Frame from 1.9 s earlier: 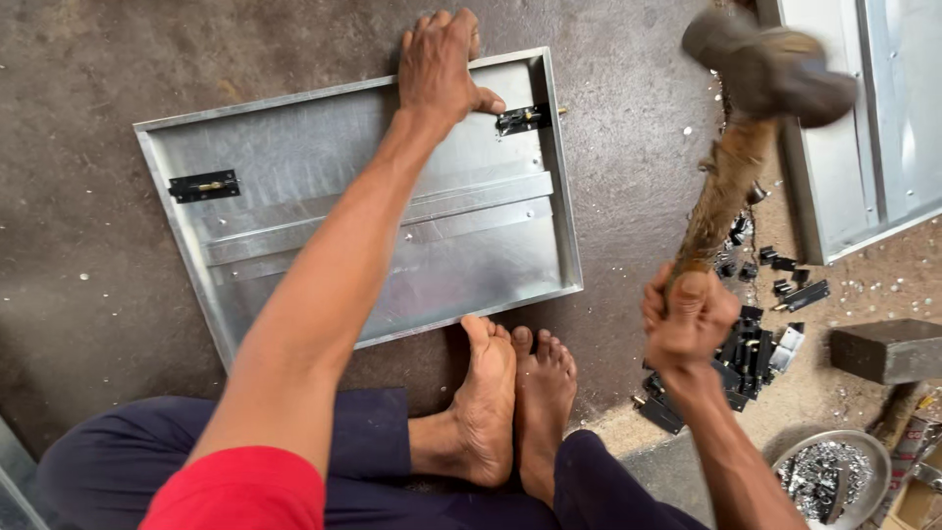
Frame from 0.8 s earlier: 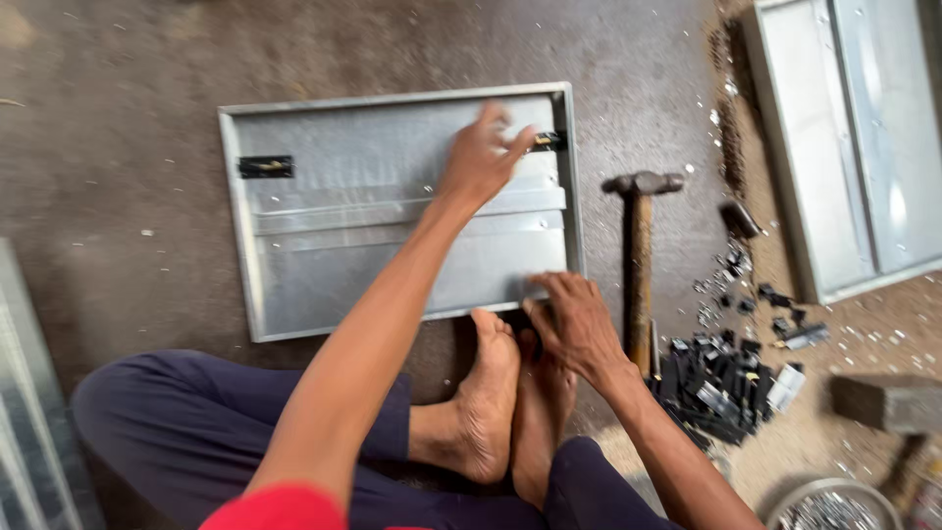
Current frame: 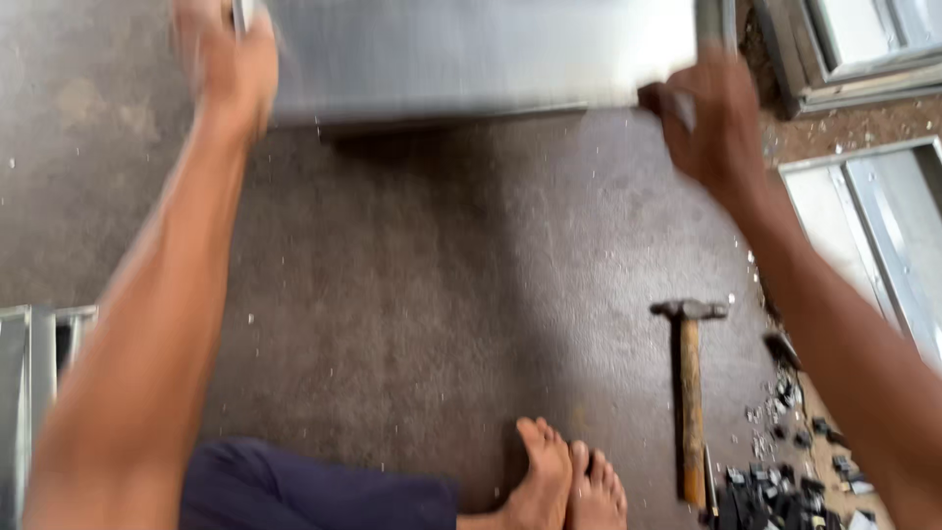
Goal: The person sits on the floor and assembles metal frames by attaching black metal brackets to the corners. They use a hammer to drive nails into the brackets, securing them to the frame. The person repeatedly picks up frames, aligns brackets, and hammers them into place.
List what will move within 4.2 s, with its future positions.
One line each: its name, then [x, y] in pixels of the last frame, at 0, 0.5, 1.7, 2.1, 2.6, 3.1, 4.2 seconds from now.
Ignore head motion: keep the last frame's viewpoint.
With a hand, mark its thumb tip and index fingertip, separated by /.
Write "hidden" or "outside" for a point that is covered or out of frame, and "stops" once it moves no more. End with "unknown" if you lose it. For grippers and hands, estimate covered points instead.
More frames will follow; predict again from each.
black latch bracket with brass pin: hidden hidden hidden hidden hidden [718, 447] [449, 376]
left hand: [301, 90]/[304, 94] [384, 117]/[385, 119] [460, 430]/[448, 425] [511, 424]/[495, 413] [657, 524]/[652, 517] [697, 515]/[684, 506] [454, 397]/[459, 364]
right hand: [647, 107]/[657, 105] [737, 107]/[773, 91] [567, 436]/[555, 417] outside/[799, 511] outside [731, 507]/[747, 474] [713, 448]/[716, 445]

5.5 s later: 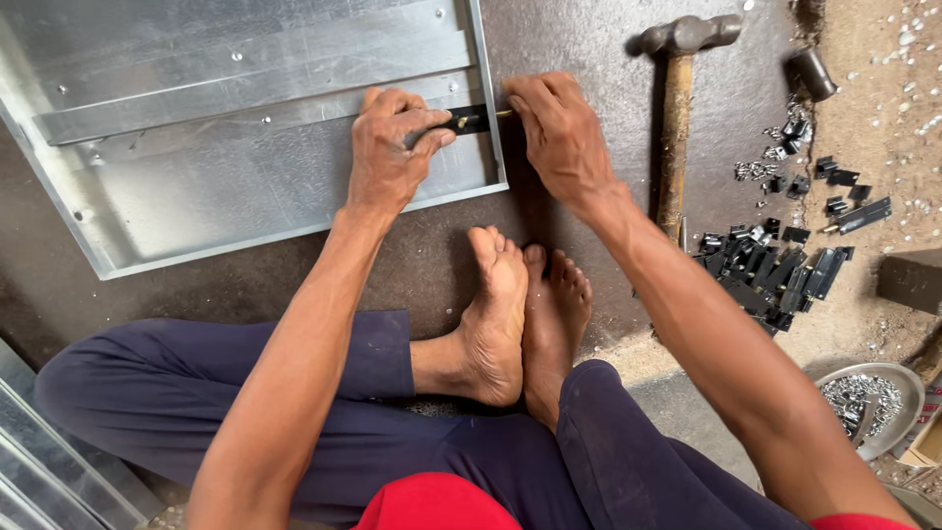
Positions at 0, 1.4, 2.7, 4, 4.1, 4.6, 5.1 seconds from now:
wooden-handled hammer: [676, 125] [683, 123] [859, 194] [585, 142] [641, 154] [628, 152] [668, 240]
black latch bracket with brass pin: [468, 121] [492, 107] stops
thick steel cylinder punch: [811, 72] [811, 72] [811, 72] [811, 72] [811, 72] [811, 72] [685, 75]
thin steel rod punch: [683, 236] [683, 236] [683, 236] [496, 64] [503, 90] [504, 73] [661, 244]
left hand: [454, 139]/[448, 118] [480, 121]/[473, 108] [648, 248]/[673, 240] [488, 85]/[504, 62] [492, 95]/[504, 74] [503, 71]/[505, 63] [784, 66]/[815, 47]
right hand: [521, 101]/[513, 85] [675, 210]/[684, 219] [789, 282]/[752, 305] [635, 232]/[650, 264] [644, 254]/[652, 273] [646, 242]/[648, 270] [667, 301]/[659, 309]

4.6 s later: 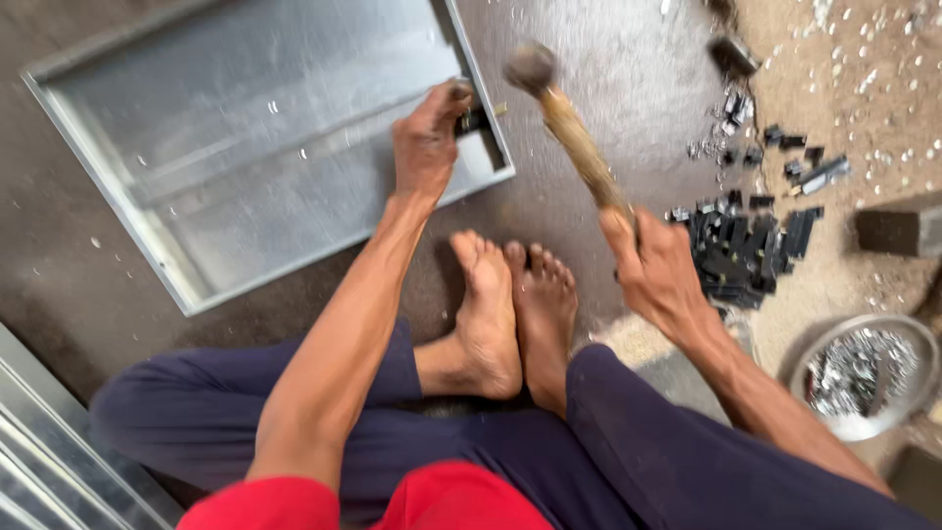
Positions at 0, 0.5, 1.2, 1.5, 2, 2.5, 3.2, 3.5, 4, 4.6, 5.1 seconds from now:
galvanized metal tray frame: [277, 140] [277, 140] [277, 140] [277, 140] [277, 140] [277, 140] [277, 140] [290, 146] [304, 164] stops
wooden-handled hammer: [577, 143] [643, 212] [566, 211] [635, 128] [765, 192] [654, 223] [675, 219] [675, 219] [630, 224] [601, 189] [530, 171]
thick steel cylinder punch: [733, 56] [608, 77] [464, 101] [473, 109] [475, 93] [600, 162] stops
thin steel rod punch: [461, 93] [628, 226] stops
left hand: [465, 93]/[465, 86] [723, 52]/[746, 32] [463, 114]/[466, 83] [467, 121]/[471, 95] [471, 111]/[469, 87] [498, 135]/[479, 114] [496, 201]/[450, 139] [457, 197]/[421, 195] [465, 201]/[448, 196] [461, 201]/[451, 193] [466, 195]/[456, 191]
right hand: [616, 224]/[626, 252] [654, 282]/[651, 291] [611, 275]/[607, 300] [676, 247]/[653, 267] [695, 260]/[668, 254] [669, 282]/[686, 290] [721, 142]/[722, 144] [589, 184]/[574, 165] [619, 232]/[652, 198] [632, 264]/[631, 264] [576, 232]/[586, 248]

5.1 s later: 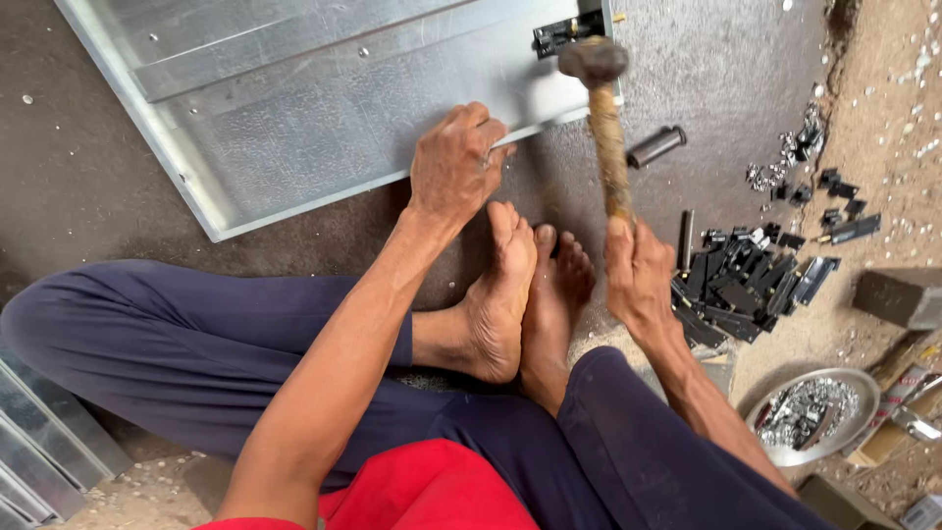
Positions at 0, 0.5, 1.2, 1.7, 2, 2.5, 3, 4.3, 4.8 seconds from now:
galvanized metal tray frame: [339, 59] [348, 72] [331, 44] [331, 44] [331, 44] [331, 44] [331, 44] outside [390, 57]
wooden-handled hammer: [608, 144] [633, 135] [726, 106] [628, 144] [703, 131] [769, 144] [611, 156] [691, 138] [691, 138]
left hand: [509, 149]/[500, 142] [509, 154]/[502, 141] [544, 28]/[518, 8] [543, 31]/[519, 3] [547, 24]/[522, 4] [546, 35]/[520, 10] [550, 42]/[527, 9] [322, 138]/outside [497, 210]/[471, 184]
right hand: [618, 224]/[615, 243] [623, 224]/[617, 250] [701, 239]/[663, 253] [643, 232]/[627, 263] [659, 237]/[637, 255] [640, 218]/[634, 258] [633, 239]/[623, 254] [669, 167]/[711, 143] [689, 268]/[701, 254]

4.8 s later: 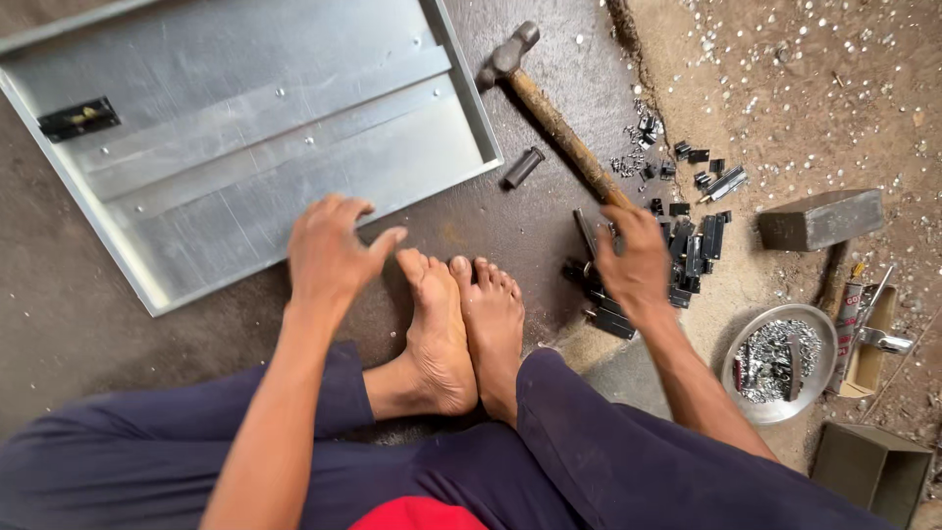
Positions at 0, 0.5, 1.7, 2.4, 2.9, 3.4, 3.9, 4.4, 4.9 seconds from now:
galvanized metal tray frame: [258, 132] [258, 132] [258, 132] [207, 109] [230, 119] stops
wooden-handled hammer: [556, 125] [556, 125] [556, 125] [556, 125] [553, 118] [495, 92] [479, 54] [700, 84] [588, 120]
black latch bracket with brass pin: hidden [617, 237] outside outside outside outside outside outside outside
thin steel rod punch: [584, 233] [584, 233] [584, 233] [584, 233] [584, 233] [584, 233] [584, 233] [534, 160] [480, 82]
left hand: [394, 232]/[366, 218] [433, 264]/[425, 229] [361, 50]/[357, 34] [370, 46]/[356, 19] [382, 56]/[371, 36] [373, 53]/[355, 59] [368, 46]/[356, 53] [567, 212]/[577, 208] outside
right hand: [592, 229]/[598, 214] [598, 259]/[596, 232] [457, 12]/[452, 14] [401, 38]/[415, 38] [571, 144]/[594, 130] [518, 128]/[533, 155] [508, 96]/[522, 137] [687, 156]/[666, 191] [606, 181]/[599, 218]

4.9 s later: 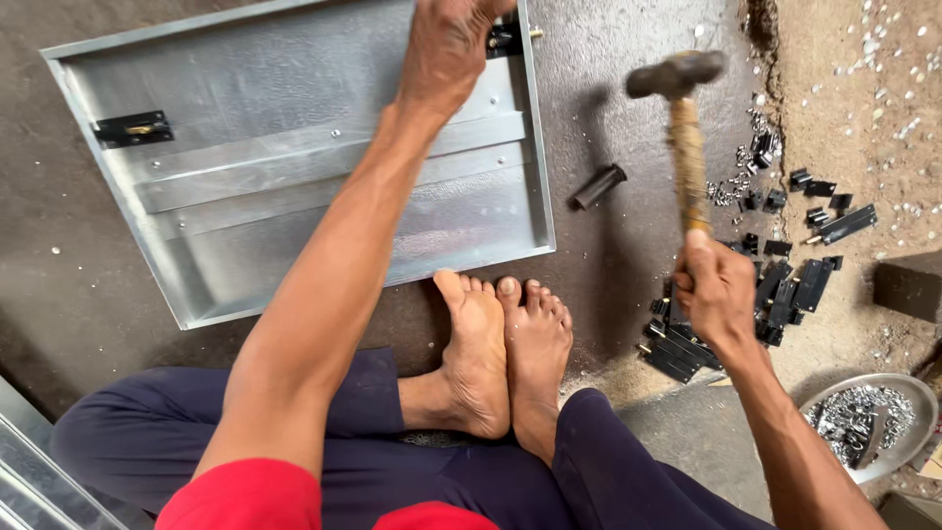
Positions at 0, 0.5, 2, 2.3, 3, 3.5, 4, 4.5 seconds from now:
galvanized metal tray frame: [312, 162] [312, 162] [312, 162] [312, 162] [312, 162] [357, 125] [347, 163] [373, 90]
wooden-handled hammer: [687, 155] [639, 124] [822, 96] [599, 74] [686, 250] [763, 296] stops
black latch bracket with brass pin: [503, 40] [503, 40] [503, 40] [503, 40] [513, 17] [517, 6] [504, 34] [504, 34]
thick steel cylinder punch: [598, 185] [598, 185] [522, 4] outside [560, 63] [772, 204] stops
thin steel rod punch: [567, 104] [520, 3] [737, 165] stops
left hand: outside [505, 12]/outside [506, 13]/outside [508, 3]/outside [533, 36]/outside [500, 35]/[480, 16] [445, 265]/[426, 252] [392, 75]/[336, 99]
right hand: [699, 239]/[681, 275] [682, 175]/[675, 223] [768, 195]/[726, 229] [662, 172]/[657, 202] [673, 302]/[682, 313] [783, 128]/[792, 118] [750, 223]/[743, 218] [511, 47]/[511, 38]

